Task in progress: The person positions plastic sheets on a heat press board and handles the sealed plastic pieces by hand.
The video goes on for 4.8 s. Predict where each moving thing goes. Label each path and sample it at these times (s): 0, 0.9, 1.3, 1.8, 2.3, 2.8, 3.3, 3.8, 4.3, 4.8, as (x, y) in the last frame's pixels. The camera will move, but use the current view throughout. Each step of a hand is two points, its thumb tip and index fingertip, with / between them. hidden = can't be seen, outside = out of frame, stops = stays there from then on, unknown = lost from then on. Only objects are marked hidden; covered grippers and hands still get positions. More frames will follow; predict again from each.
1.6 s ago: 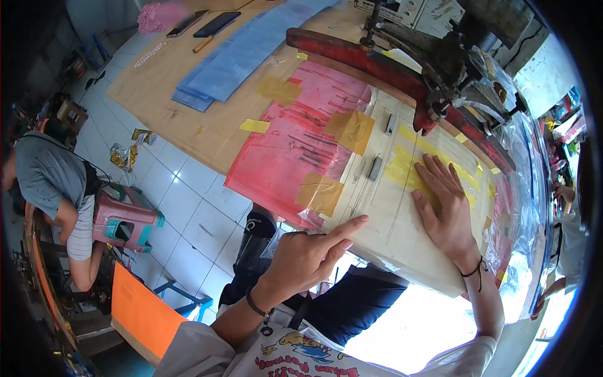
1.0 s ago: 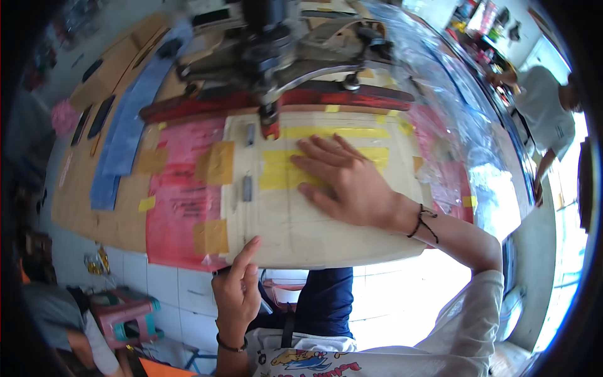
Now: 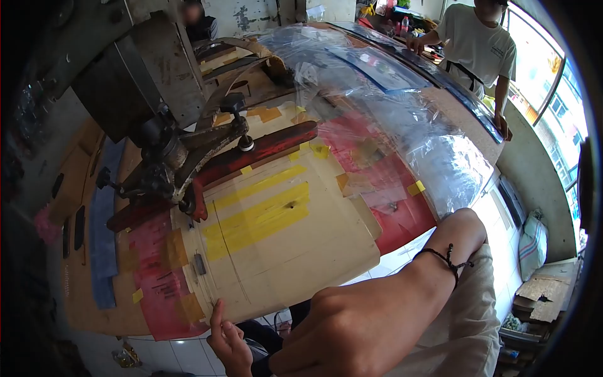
left hand: (226, 321)/(222, 300) (231, 326)/(215, 307) (264, 357)/(257, 344) (278, 340)/(273, 340) (278, 339)/(274, 338) (275, 336)/(271, 336) (274, 336)/(271, 335) (270, 331)/(267, 330) (251, 336)/(250, 335) (224, 307)/(217, 291)
right hand: outside/(298, 376) (294, 344)/(293, 332) (290, 349)/(300, 331) (292, 349)/(303, 330) (294, 345)/(301, 331) (293, 344)/(302, 330) (292, 344)/(302, 329) (273, 341)/(288, 329) (247, 294)/(224, 259) (258, 306)/(233, 274)

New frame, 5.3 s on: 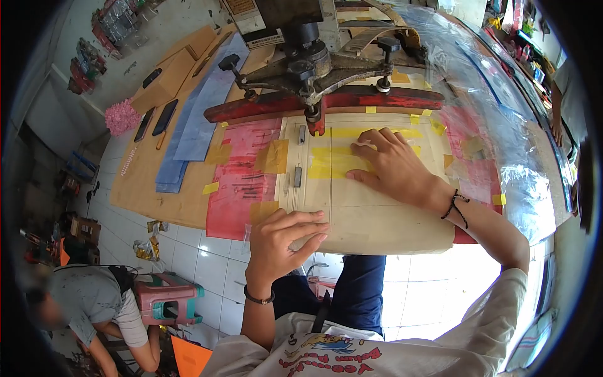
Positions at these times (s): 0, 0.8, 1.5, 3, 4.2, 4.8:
left hand: (322, 234)/(326, 225) (319, 231)/(323, 225) (324, 235)/(323, 225) (309, 236)/(304, 214) stops
right hand: (353, 174)/(356, 148) (368, 161)/(364, 149) (353, 207)/(344, 163) (349, 224)/(343, 177) (341, 219)/(333, 179) (341, 211)/(332, 178)

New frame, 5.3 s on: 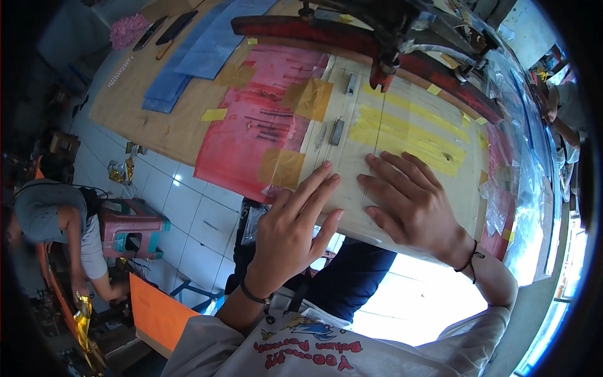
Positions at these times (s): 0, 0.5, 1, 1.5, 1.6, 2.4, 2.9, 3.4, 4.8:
right hand: (372, 208)/(367, 178) (378, 203)/(374, 184) (382, 197)/(379, 181) (383, 199)/(379, 182) (383, 199)/(379, 182) (384, 201)/(379, 185) (383, 201)/(377, 185) (381, 200)/(376, 184) (382, 201)/(372, 185)

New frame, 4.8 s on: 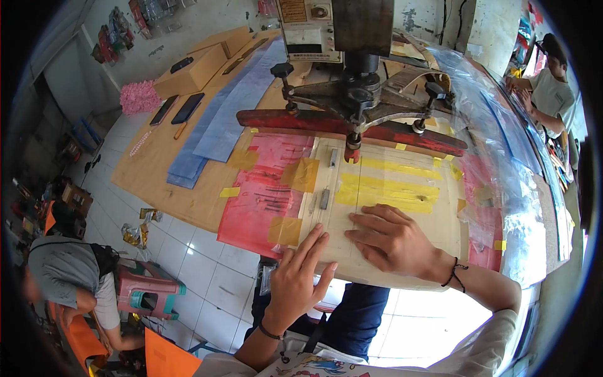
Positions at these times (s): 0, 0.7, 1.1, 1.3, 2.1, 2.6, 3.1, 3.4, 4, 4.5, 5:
left hand: (330, 264)/(324, 237) (332, 263)/(325, 234) (330, 271)/(326, 241) (312, 277)/(311, 254) stops
right hand: (364, 245)/(354, 234) (364, 247)/(355, 233) (362, 245)/(354, 232) (364, 246)/(356, 233) (368, 253)/(365, 243) stops

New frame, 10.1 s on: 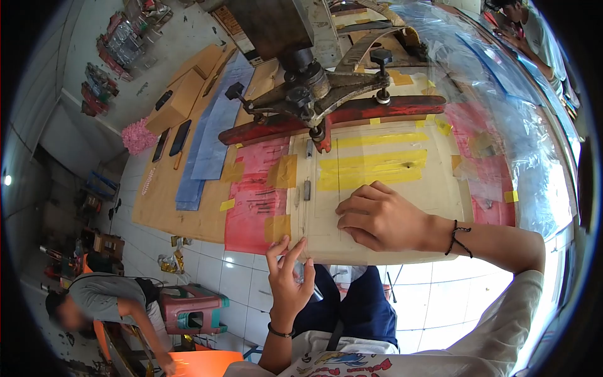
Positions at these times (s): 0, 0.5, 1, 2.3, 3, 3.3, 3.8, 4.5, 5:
left hand: (310, 261)/(304, 240) (309, 261)/(303, 239) (311, 261)/(304, 239) (316, 260)/(310, 236) (328, 260)/(323, 234) (327, 257)/(323, 231) (327, 266)/(324, 256) (337, 216)/(322, 199) (330, 225)/(331, 229)
right hand: (353, 233)/(349, 226) (354, 233)/(349, 226) (356, 234)/(348, 226) (362, 217)/(356, 175) (364, 212)/(351, 172) (364, 227)/(357, 186) (368, 178)/(372, 159) (360, 184)/(350, 156) (358, 186)/(345, 162)

